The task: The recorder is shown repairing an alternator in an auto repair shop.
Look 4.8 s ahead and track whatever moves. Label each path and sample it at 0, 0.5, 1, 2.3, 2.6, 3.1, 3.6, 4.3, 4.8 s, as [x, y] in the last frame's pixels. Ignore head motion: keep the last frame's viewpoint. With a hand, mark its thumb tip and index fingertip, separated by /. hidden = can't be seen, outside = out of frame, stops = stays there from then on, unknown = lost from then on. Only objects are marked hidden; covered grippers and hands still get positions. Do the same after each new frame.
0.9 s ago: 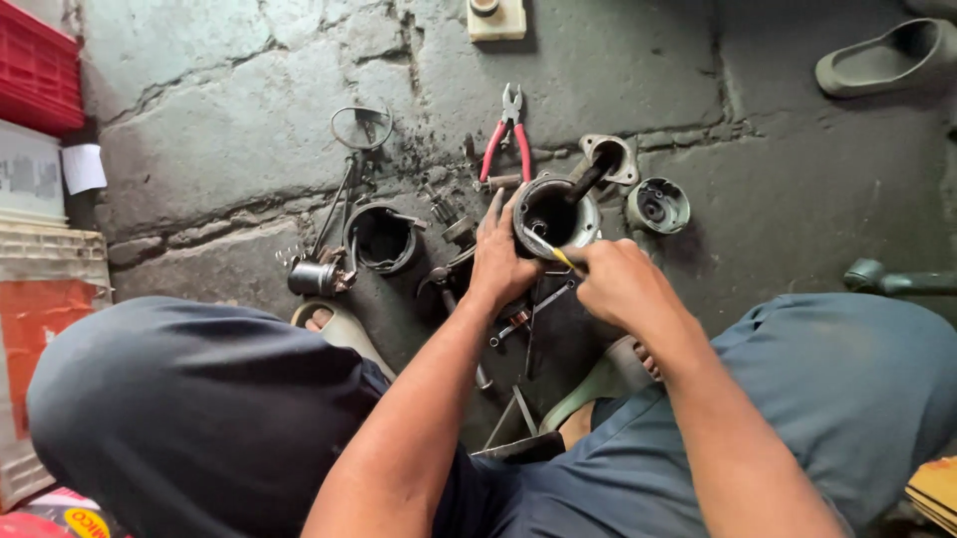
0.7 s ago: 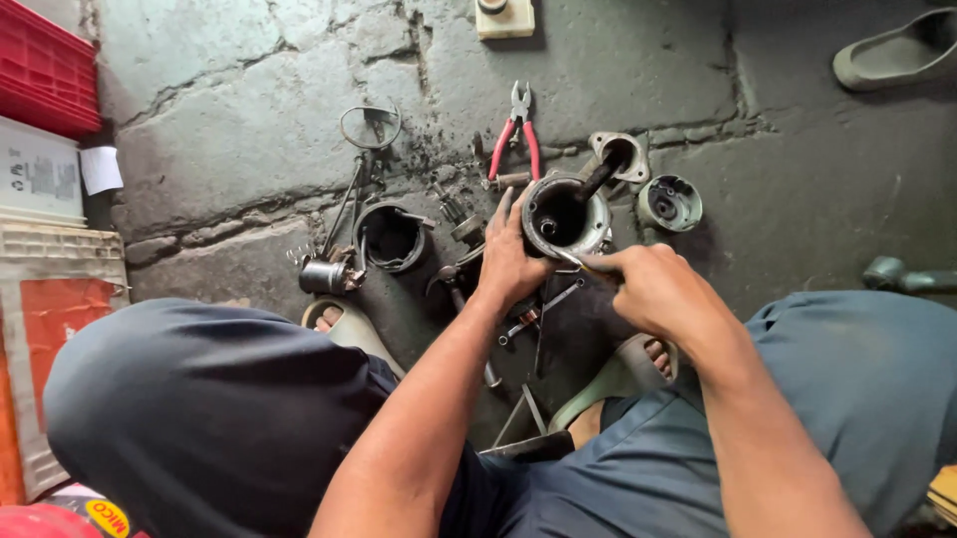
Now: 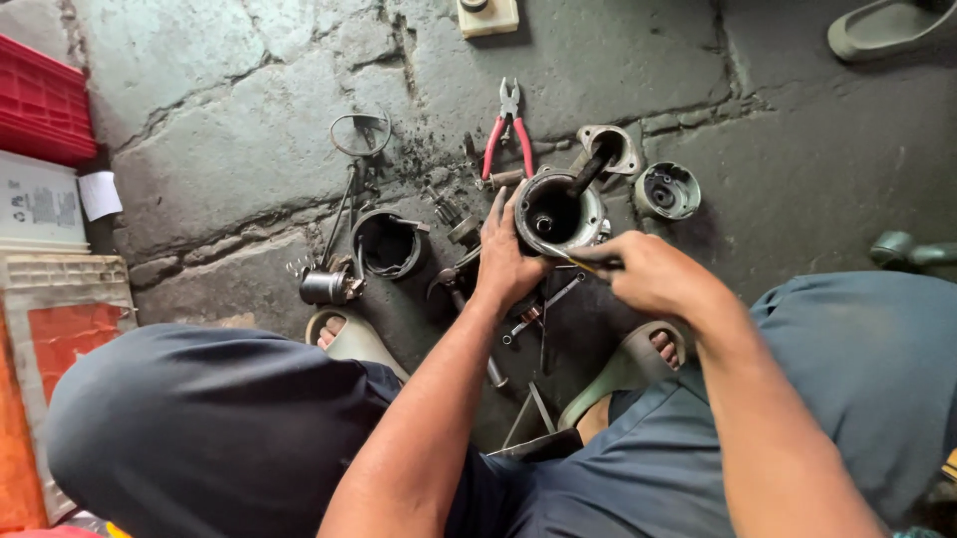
screwdriver with green handle and yellow shaft: [583, 266] [574, 255] [581, 257] [596, 285] [606, 281] [604, 280] [599, 286] [608, 284] [611, 287]
right hand: [613, 273]/[566, 244] [585, 268]/[549, 238] [582, 262]/[556, 238] [573, 229]/[563, 210] [573, 231]/[563, 211] [571, 234]/[558, 212] [568, 238]/[563, 209] [573, 240]/[566, 209] [573, 243]/[562, 216]

